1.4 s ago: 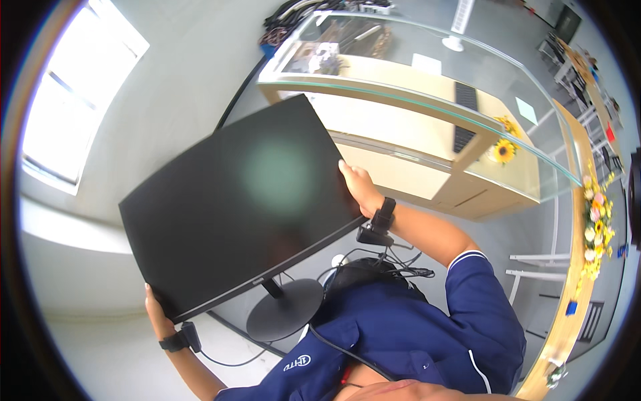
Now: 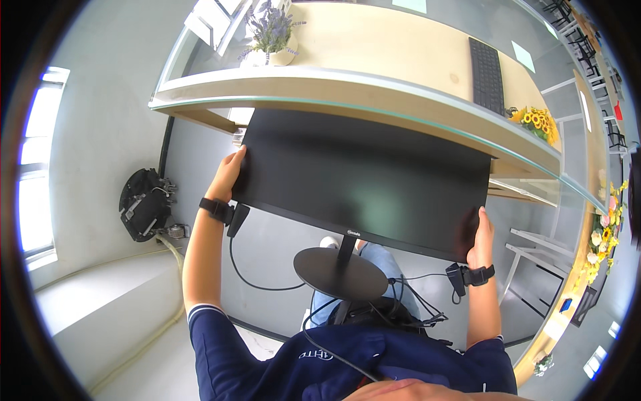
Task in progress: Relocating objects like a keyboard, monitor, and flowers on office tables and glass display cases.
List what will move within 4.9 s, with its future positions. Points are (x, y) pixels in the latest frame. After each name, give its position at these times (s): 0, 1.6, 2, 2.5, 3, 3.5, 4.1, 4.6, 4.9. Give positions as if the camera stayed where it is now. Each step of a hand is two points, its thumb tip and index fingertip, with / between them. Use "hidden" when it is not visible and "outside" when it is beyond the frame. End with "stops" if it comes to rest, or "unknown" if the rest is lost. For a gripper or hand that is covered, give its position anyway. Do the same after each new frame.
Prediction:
black computer monitor: (361, 182) (393, 60) (391, 59) (390, 56) (388, 55) (395, 49) stops
left hand: (243, 147)/(249, 155) (278, 65)/(286, 64) (269, 74)/(276, 68) (280, 71)/(291, 68) (316, 72)/(328, 75) (325, 61)/(333, 64) (325, 64)/(333, 66) (316, 65)/(326, 70) (301, 62)/(314, 62)
right hand: (482, 209)/(472, 210) (489, 95)/(487, 96) (476, 89)/(474, 92) (488, 101)/(489, 103) (474, 107)/(460, 101) (470, 95)/(460, 89) (473, 92)/(460, 85) (479, 99)/(461, 95) (480, 104)/(463, 106)

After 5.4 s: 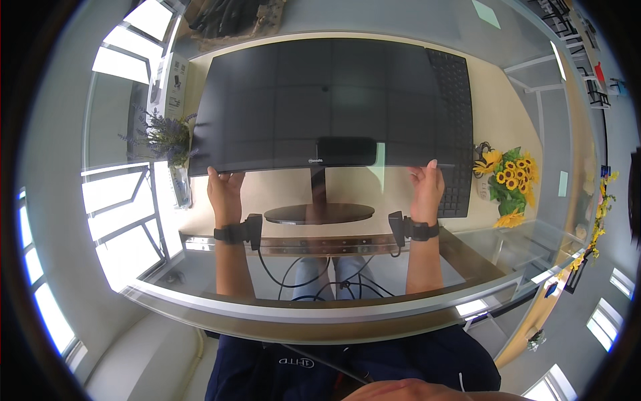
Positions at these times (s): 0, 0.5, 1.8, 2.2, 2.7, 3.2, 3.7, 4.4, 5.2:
wooden display case door: hidden hidden hidden hidden (305, 231) (292, 253) (293, 297) (286, 286) (283, 284)
left hand: (210, 168)/(226, 155) (217, 173)/(230, 164) (279, 292)/(281, 290) (277, 303)/(279, 300) (271, 320)/(271, 316) (225, 320)/(230, 313) (200, 296)/(215, 297) (190, 278)/(208, 280) (192, 270)/(208, 272)
right hand: (435, 161)/(423, 167) (439, 174)/(427, 177) (410, 224)/(406, 225) (413, 226)/(408, 225) (422, 246)/(412, 242) (444, 268)/(438, 266) (469, 270)/(457, 267) (469, 272)/(457, 260) (474, 266)/(466, 254)

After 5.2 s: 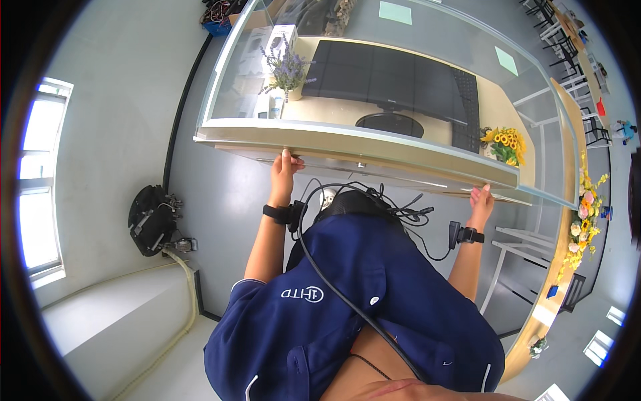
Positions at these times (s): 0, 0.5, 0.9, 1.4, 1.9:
left hand: (284, 150)/(294, 160) (284, 151)/(293, 157) (279, 151)/(280, 159) (261, 170)/(260, 168) (272, 222)/(273, 218)
right hand: (487, 185)/(481, 188) (485, 187)/(481, 188) (483, 190)/(481, 188) (474, 200)/(470, 199) (439, 239)/(436, 239)

